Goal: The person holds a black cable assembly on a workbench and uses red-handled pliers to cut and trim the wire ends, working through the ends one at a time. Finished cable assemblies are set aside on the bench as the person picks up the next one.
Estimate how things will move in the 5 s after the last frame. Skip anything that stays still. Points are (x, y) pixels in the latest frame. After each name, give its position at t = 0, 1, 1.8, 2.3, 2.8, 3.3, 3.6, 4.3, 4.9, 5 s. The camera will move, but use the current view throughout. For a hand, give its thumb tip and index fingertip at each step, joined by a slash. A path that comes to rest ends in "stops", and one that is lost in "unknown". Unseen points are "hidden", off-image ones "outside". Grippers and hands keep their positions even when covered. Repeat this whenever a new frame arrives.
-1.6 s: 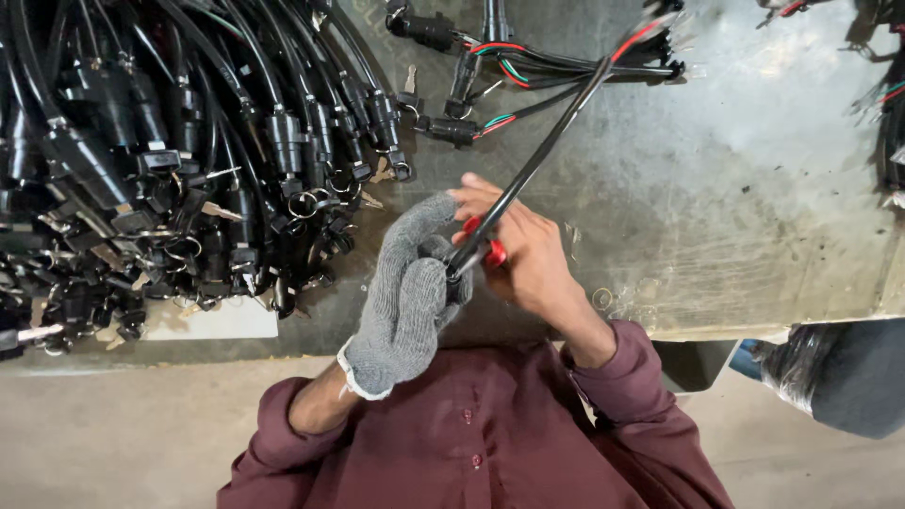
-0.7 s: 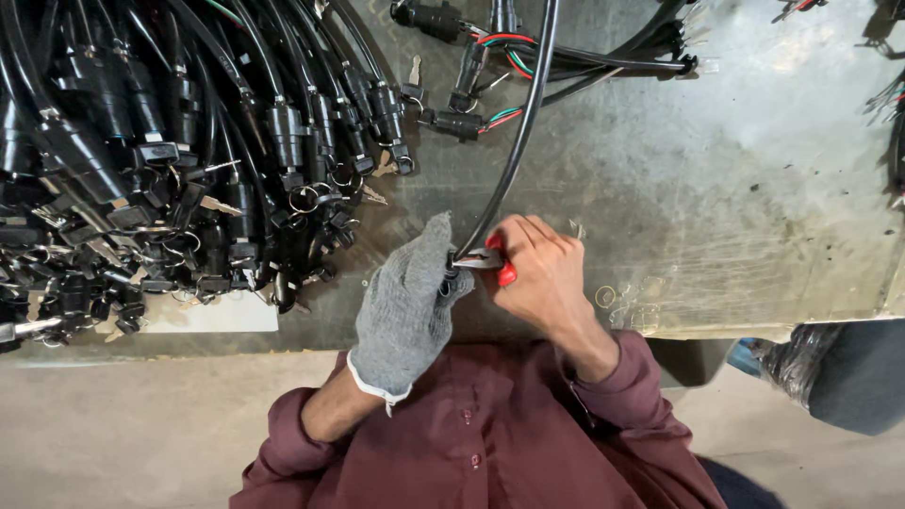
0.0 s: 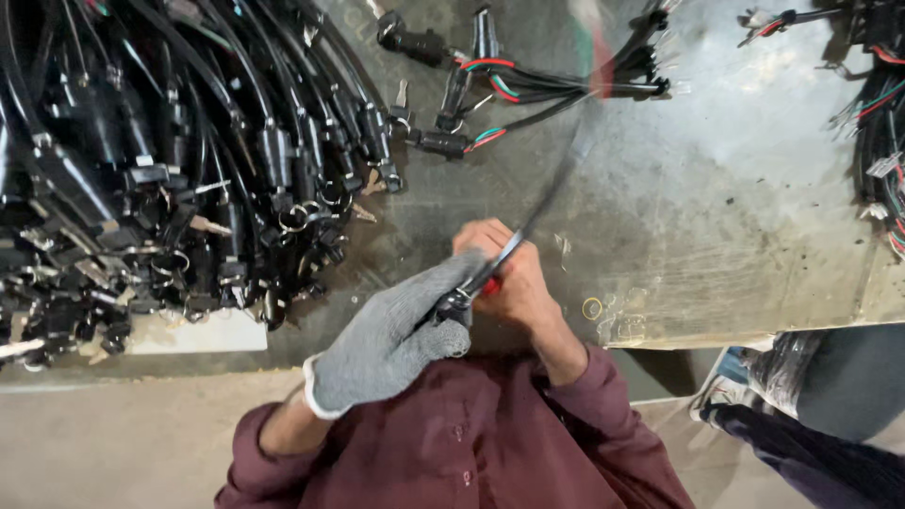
red-handled pliers: (489, 284) (486, 227) stops
black key-switch cable assembly: (526, 75) (524, 73) (508, 247) (424, 334) (399, 286) (534, 328) (481, 282) (330, 296) (326, 271) (326, 254)
left hand: (461, 328)/(464, 249) (393, 327)/(346, 256) (482, 292)/(467, 249) (460, 285)/(477, 264) (401, 288)/(402, 251) (527, 346)/(512, 302) (457, 304)/(481, 315) (439, 298)/(423, 271) (450, 292)/(412, 211) (452, 291)/(421, 222)
right hand: (452, 284)/(466, 265) (519, 112)/(532, 65) (526, 228)/(518, 214) (460, 357)/(443, 365) (438, 316)/(458, 283) (805, 298)/(691, 359) (698, 187)/(616, 168) (460, 283)/(454, 244) (467, 281)/(460, 249) (467, 279)/(460, 250)

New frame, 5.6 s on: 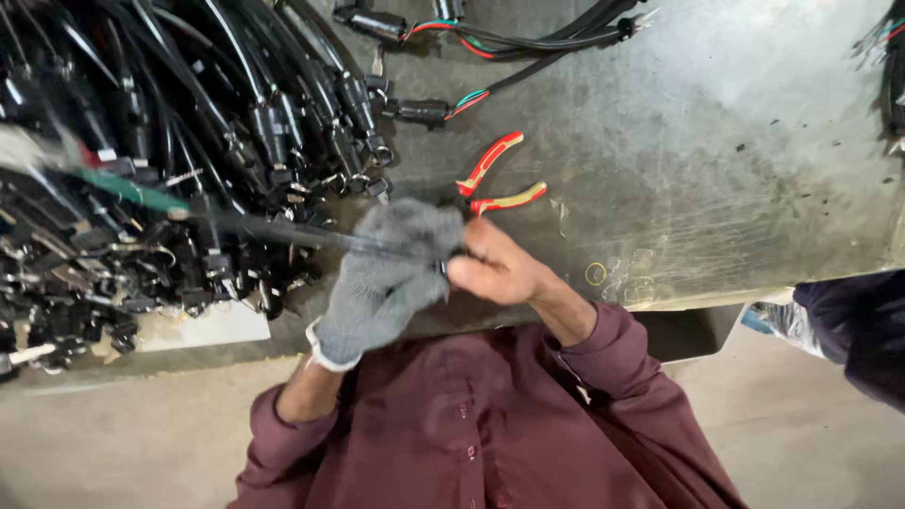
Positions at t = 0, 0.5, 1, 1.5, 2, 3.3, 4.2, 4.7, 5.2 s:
red-handled pliers: (482, 194) (482, 194) (499, 176) (473, 236) (465, 242) (469, 245) (475, 164) stops
black key-switch cable assembly: (332, 239) (368, 141) (438, 142) (491, 157) (449, 163) (508, 195) hidden hidden hidden
black key-switch cable assembly: (481, 34) (481, 34) (481, 34) (481, 34) (481, 34) (481, 34) (487, 163) (389, 337) (444, 256)
left hand: (451, 295)/(453, 260) (427, 231)/(438, 203) (418, 243)/(431, 223) (411, 277)/(402, 235) (449, 280)/(411, 215) (447, 285)/(430, 212) (426, 233)/(425, 204) (461, 251)/(482, 227) (403, 264)/(419, 238)
right hand: (446, 283)/(415, 262) (453, 228)/(457, 181) (475, 219)/(488, 177) (454, 234)/(473, 211) (455, 251)/(460, 221) (455, 257)/(462, 228) (547, 153)/(555, 138) (433, 330)/(427, 329) (442, 285)/(475, 255)

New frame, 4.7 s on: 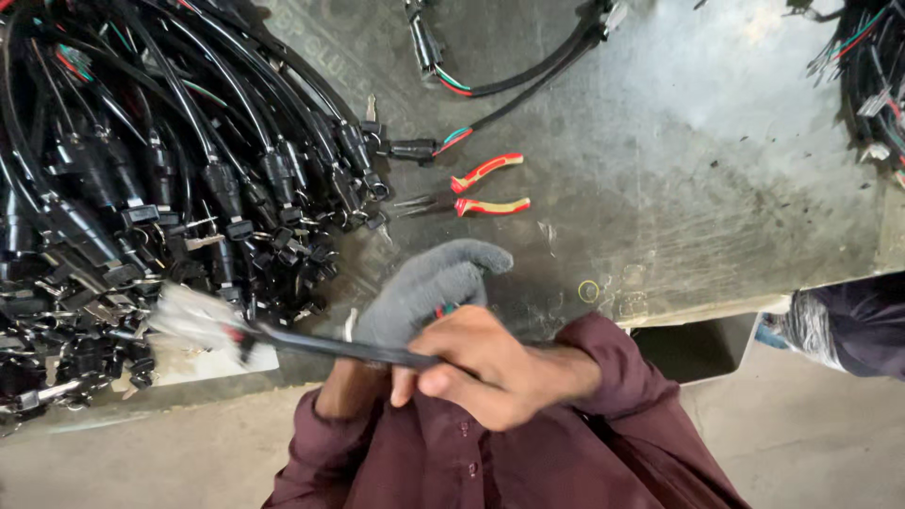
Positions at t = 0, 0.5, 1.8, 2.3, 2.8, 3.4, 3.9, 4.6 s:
black key-switch cable assembly: (389, 355) (437, 277) (307, 273) (325, 246) (314, 211) (344, 210) (373, 216) (403, 168)
left hand: (455, 274)/(475, 250) (398, 285)/(412, 261) (427, 271)/(416, 236) (451, 281)/(428, 218) (442, 266)/(412, 229) (450, 288)/(456, 239) (443, 293)/(445, 280) (407, 251)/(418, 227)
right hand: (430, 346)/(425, 347) (437, 304)/(467, 276) (448, 276)/(440, 229) (475, 262)/(463, 233) (450, 264)/(448, 232) (465, 267)/(452, 257) (446, 296)/(412, 271) (460, 232)/(471, 193)

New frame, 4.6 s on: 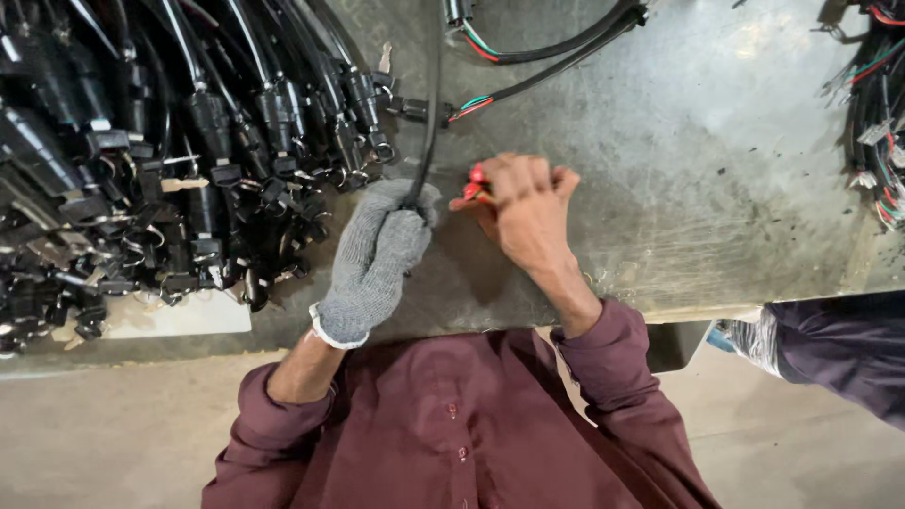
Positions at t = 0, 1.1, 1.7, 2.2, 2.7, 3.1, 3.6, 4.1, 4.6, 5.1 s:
red-handled pliers: (477, 184) (466, 250) (470, 249) (469, 263) (480, 255) (469, 171) (484, 167) stops
black key-switch cable assembly: (430, 127) (498, 182) (483, 168) (501, 174) (520, 206) hidden hidden hidden hidden hidden
black key-switch cable assembly: (518, 57) (518, 57) (518, 57) (518, 57) (518, 57) (518, 57) (492, 158) (523, 155) (413, 286) (530, 317)
left hand: (410, 221)/(423, 196) (409, 282)/(406, 236) (445, 282)/(414, 211) (432, 275)/(424, 220) (447, 310)/(453, 234) (271, 231)/(199, 177) (439, 215)/(413, 158) (418, 235)/(432, 216) (348, 283)/(380, 272) (512, 341)/(531, 326)
right hand: (460, 207)/(479, 167) (423, 243)/(466, 229) (454, 253)/(467, 232) (446, 275)/(470, 244) (430, 269)/(449, 245) (455, 164)/(476, 111) (493, 156)/(476, 144) (499, 213)/(466, 248) (414, 312)/(421, 291) (667, 237)/(593, 295)

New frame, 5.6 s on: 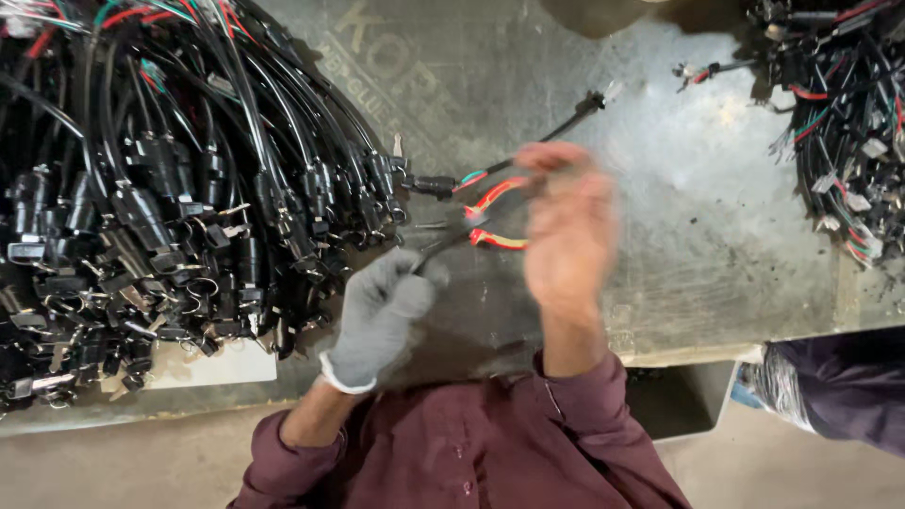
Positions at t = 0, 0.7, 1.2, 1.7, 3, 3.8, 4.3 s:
red-handled pliers: (478, 225) (478, 225) (478, 225) (478, 225) (483, 233) (481, 289) (479, 297)
black key-switch cable assembly: (452, 240) (338, 298) (349, 264) (379, 234) (469, 202) (494, 245) (489, 225)
left hand: (426, 277)/(443, 270) (453, 302)/(416, 244) (463, 311)/(432, 247) (469, 319)/(473, 279) (450, 292)/(462, 273) (460, 340)/(451, 265) (445, 320)/(430, 267)
right hand: (603, 204)/(551, 205) (479, 304)/(462, 264) (474, 303)/(462, 269) (473, 301)/(463, 297) (466, 261)/(491, 228) (460, 294)/(470, 275) (465, 305)/(481, 290)

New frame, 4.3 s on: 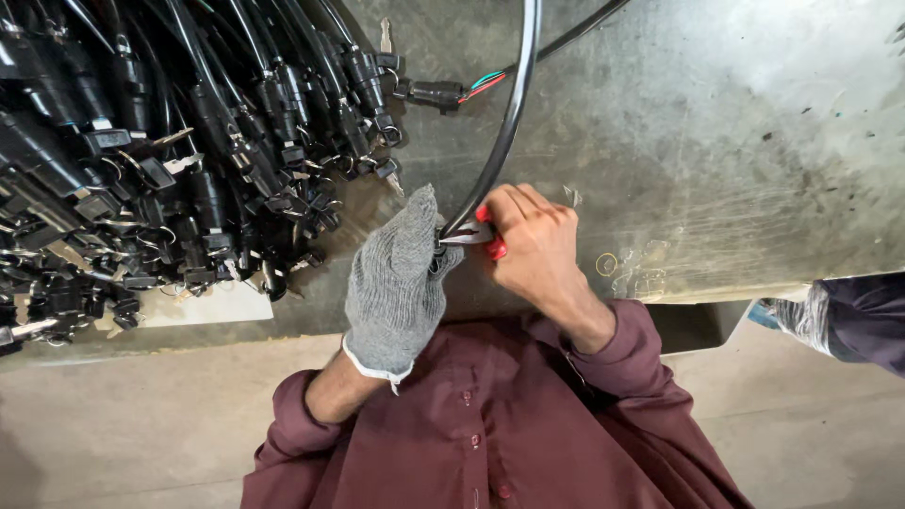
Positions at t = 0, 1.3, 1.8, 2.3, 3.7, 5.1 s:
red-handled pliers: (489, 233) (488, 168) (503, 151) stops
black key-switch cable assembly: (534, 58) (534, 58) (492, 157) (471, 202) (488, 162) (353, 140)
left hand: (449, 258)/(428, 199) (296, 224)/(190, 163) (470, 200)/(443, 142) (422, 219)/(438, 193) (439, 229)/(464, 213) (445, 229)/(396, 150)
right hand: (473, 237)/(492, 220) (457, 186)/(486, 125) (478, 160)/(474, 137) (462, 261)/(451, 280) (692, 167)/(598, 136) (480, 217)/(470, 183)

